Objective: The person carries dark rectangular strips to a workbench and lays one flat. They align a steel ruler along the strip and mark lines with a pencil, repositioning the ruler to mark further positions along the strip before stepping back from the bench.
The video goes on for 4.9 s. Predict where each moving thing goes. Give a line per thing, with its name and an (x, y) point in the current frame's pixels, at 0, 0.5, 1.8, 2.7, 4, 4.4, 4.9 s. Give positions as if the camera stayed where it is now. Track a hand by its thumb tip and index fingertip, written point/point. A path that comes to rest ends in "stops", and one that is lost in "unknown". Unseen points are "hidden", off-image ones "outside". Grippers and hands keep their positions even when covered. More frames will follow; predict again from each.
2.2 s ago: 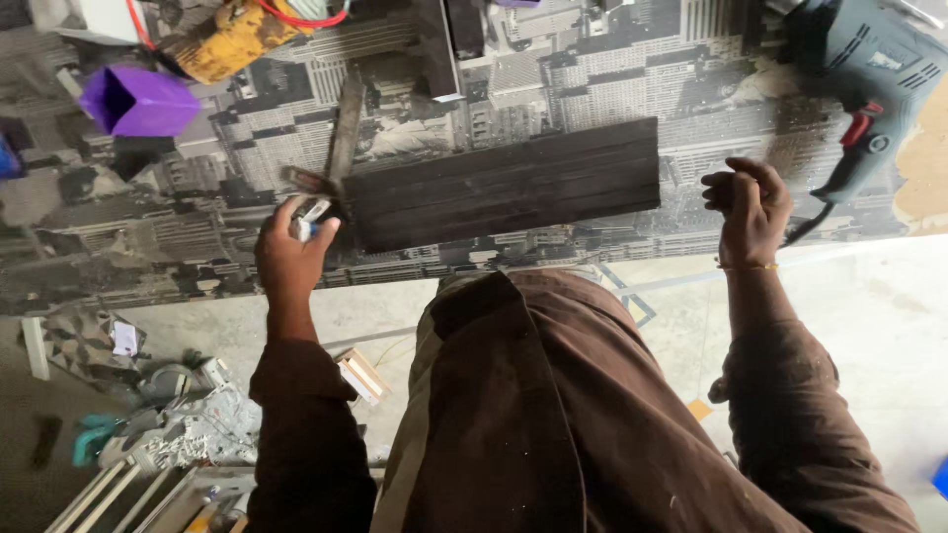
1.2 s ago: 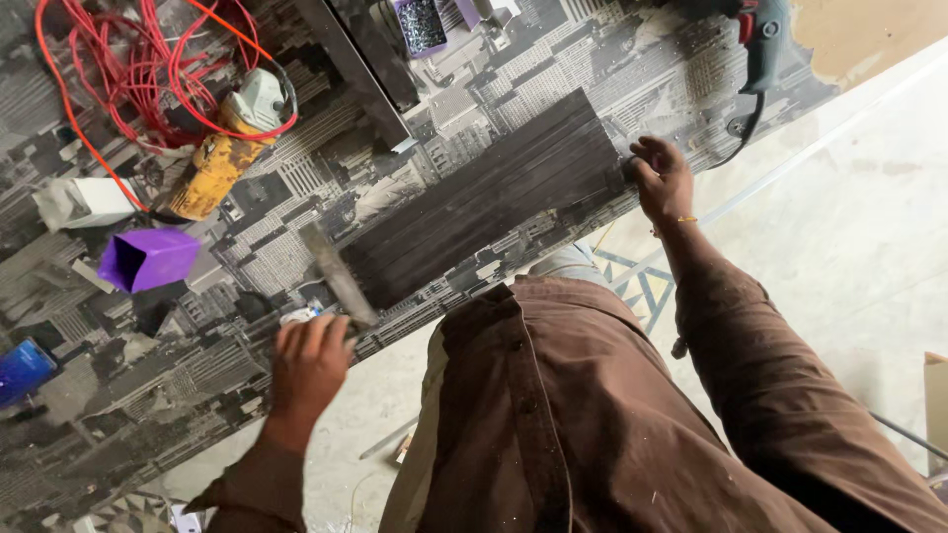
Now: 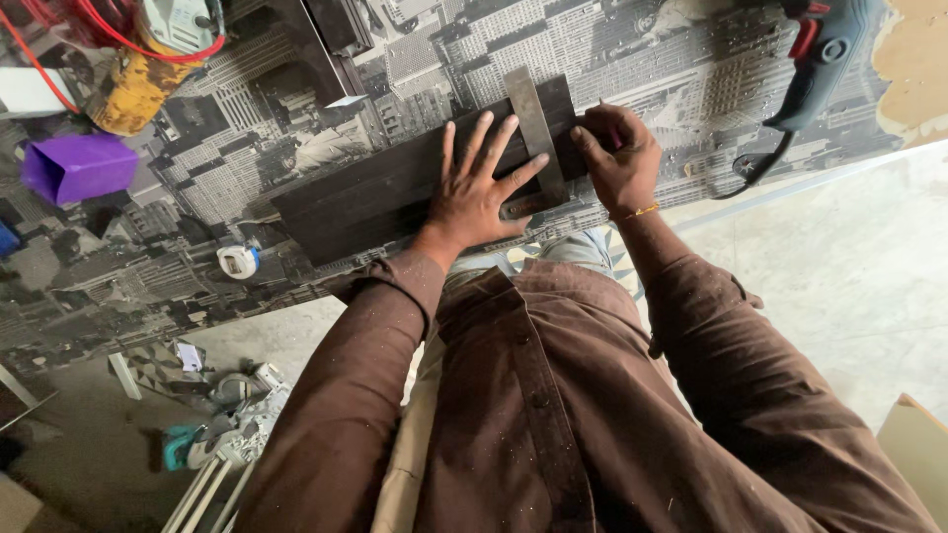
steel try square ruler: (539, 148) (542, 150) (544, 150) (520, 205) (534, 127) stops
left hand: (528, 224)/(549, 158) (533, 230)/(551, 167) (538, 230)/(554, 169) (489, 247)/(492, 223) (516, 112)/(498, 67) stops
right hand: (574, 127)/(588, 110) (587, 155)/(599, 133) (589, 156)/(594, 136) (583, 144)/(592, 122) (586, 154)/(593, 131) (588, 155)/(596, 133) (613, 112)/(604, 101)

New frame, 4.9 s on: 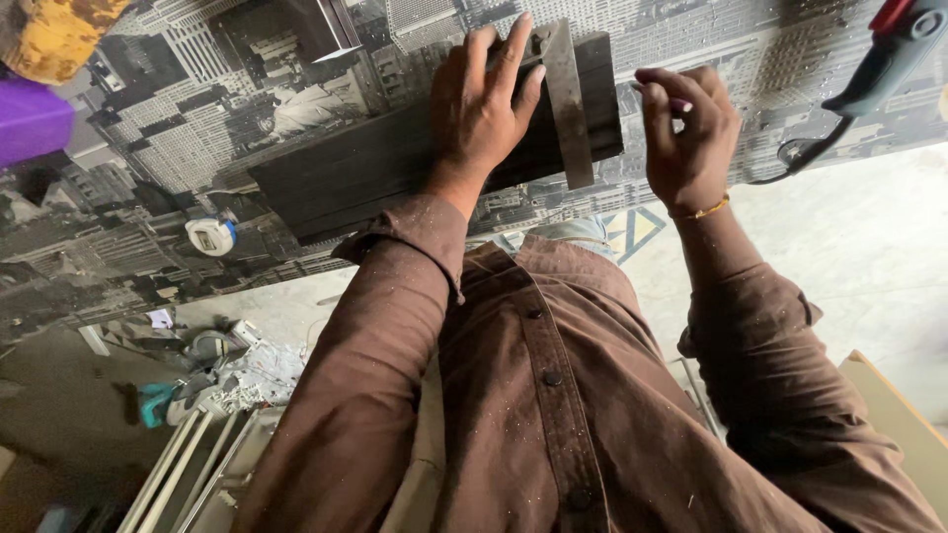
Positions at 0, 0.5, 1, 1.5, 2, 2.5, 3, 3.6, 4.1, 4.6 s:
steel try square ruler: (566, 93) (567, 92) (568, 90) (569, 91) (565, 91) (566, 92) (565, 92) (564, 90) (552, 47) (546, 115)
pink pencil: (664, 98) (602, 70) (608, 130) (628, 108) (639, 91) (608, 68) (603, 127) (605, 136) (743, 114) (703, 126)
left hand: (541, 67)/(526, 14) (543, 65)/(529, 12) (545, 62)/(530, 10) (547, 61)/(531, 9) (538, 61)/(526, 14) (535, 61)/(524, 16) (537, 61)/(524, 16) (535, 60)/(524, 16) (483, 50)/(447, 9) (535, 180)/(536, 178)
right hand: (651, 80)/(642, 66) (601, 86)/(594, 68) (602, 136)/(597, 123) (625, 120)/(616, 99) (645, 101)/(638, 85) (622, 86)/(609, 62) (606, 139)/(591, 114) (609, 146)/(591, 125) (755, 133)/(753, 106) (715, 144)/(714, 121)

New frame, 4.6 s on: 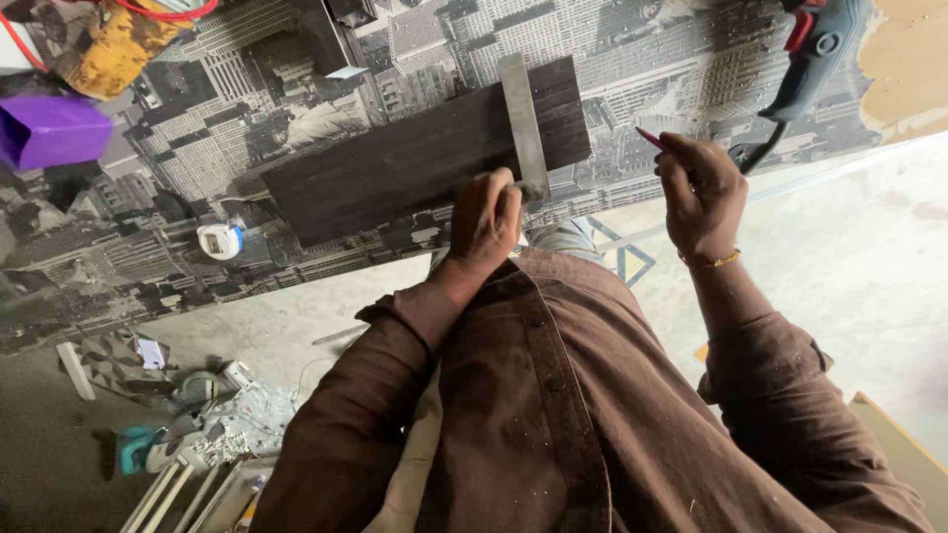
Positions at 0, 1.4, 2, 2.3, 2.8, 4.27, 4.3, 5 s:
bunch of dark rectangular strips: (430, 154) (430, 154) (430, 154) (430, 154) (430, 154) (430, 154) (430, 154) (433, 134)
steel try square ruler: (524, 138) (541, 134) (543, 133) (545, 132) (545, 131) (505, 173) (513, 171) (632, 294)
pink pencil: (658, 144) (575, 155) (595, 166) (588, 152) (574, 139) hidden hidden hidden
left hand: (517, 195)/(517, 191) (545, 205)/(555, 163) (548, 204)/(557, 163) (550, 206)/(560, 163) (548, 205)/(559, 162) (479, 245)/(474, 221) (477, 243)/(474, 220) (467, 189)/(488, 78)
right hand: (669, 158)/(666, 139) (582, 181)/(569, 150) (600, 180)/(590, 160) (592, 170)/(584, 145) (580, 162)/(569, 133) (512, 227)/(517, 215) (511, 227)/(518, 219) (597, 290)/(595, 298)

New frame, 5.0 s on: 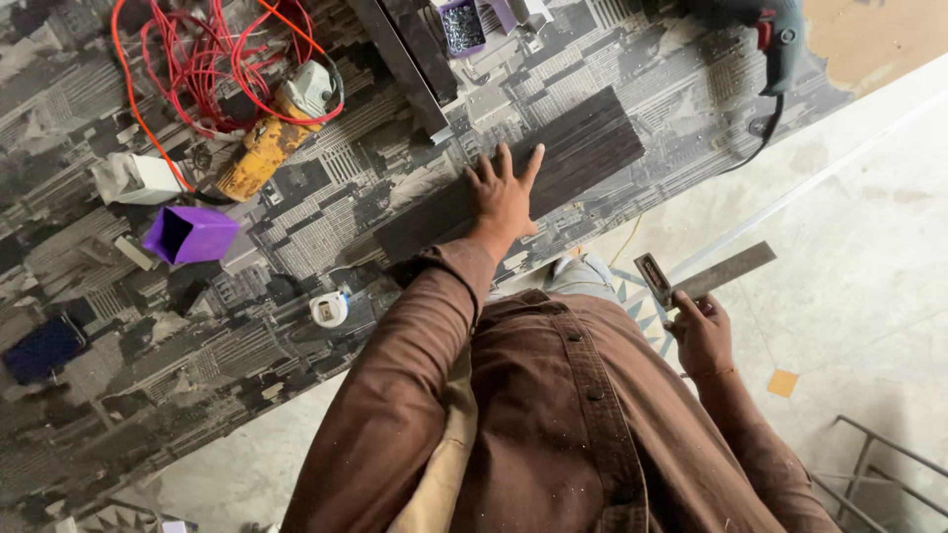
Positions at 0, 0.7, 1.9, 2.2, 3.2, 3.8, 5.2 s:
bunch of dark rectangular strips: (507, 184) (446, 240) (476, 244) (487, 221) stops
steel try square ruler: (711, 277) (733, 117) (647, 90) stops
white and blue tape measure: (329, 308) (329, 308) (329, 308) (329, 308) (448, 271) (422, 225) (427, 240)
left hand: (534, 231)/(541, 135) (442, 211)/(381, 271) (525, 287)/(521, 194) (516, 250)/(504, 167) (457, 284)/(436, 257) (437, 227)/(427, 214) (438, 243)/(430, 232)
right hand: (677, 284)/(677, 293) (718, 155)/(707, 156) (596, 240)/(584, 210) (594, 169)/(587, 161) (561, 232)/(552, 230) (600, 128)/(600, 137) (593, 166)/(590, 165)

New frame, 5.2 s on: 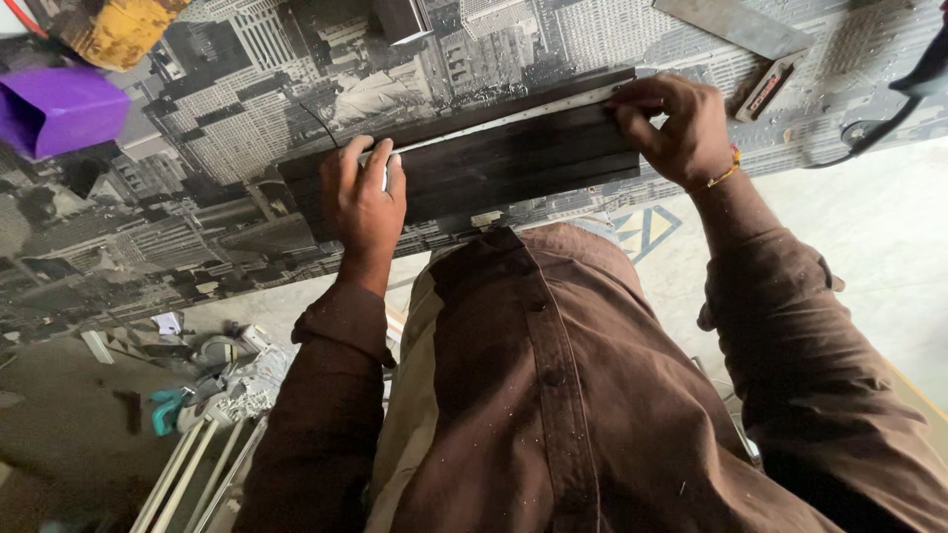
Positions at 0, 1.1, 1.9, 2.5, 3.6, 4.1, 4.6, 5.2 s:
bunch of dark rectangular strips: (462, 157) (462, 157) (462, 157) (462, 157) (478, 137) (489, 163) (498, 149) (498, 153)
steel try square ruler: (744, 25) (744, 25) (744, 25) (758, 16) (701, 108) (619, 143) (594, 125) (614, 118)
white and blue tape measure: (376, 166) (377, 167) (377, 168) (349, 185) (252, 250) stops
pink pencil: (640, 102) (647, 102) (644, 104) (848, 34) hidden (644, 179) (731, 142) (698, 142)
left hand: (396, 159)/(387, 144) (396, 161)/(388, 145) (397, 161)/(389, 144) (368, 170)/(357, 160) (380, 168)/(332, 132) (547, 231)/(567, 190) (557, 83)/(546, 94) (587, 97)/(577, 48)
right hand: (624, 102)/(621, 97) (633, 106)/(627, 103) (634, 104)/(626, 101) (780, 48)/outside (691, 140)/(694, 121) (615, 192)/(632, 183) (687, 136)/(708, 109) (637, 165)/(669, 138)

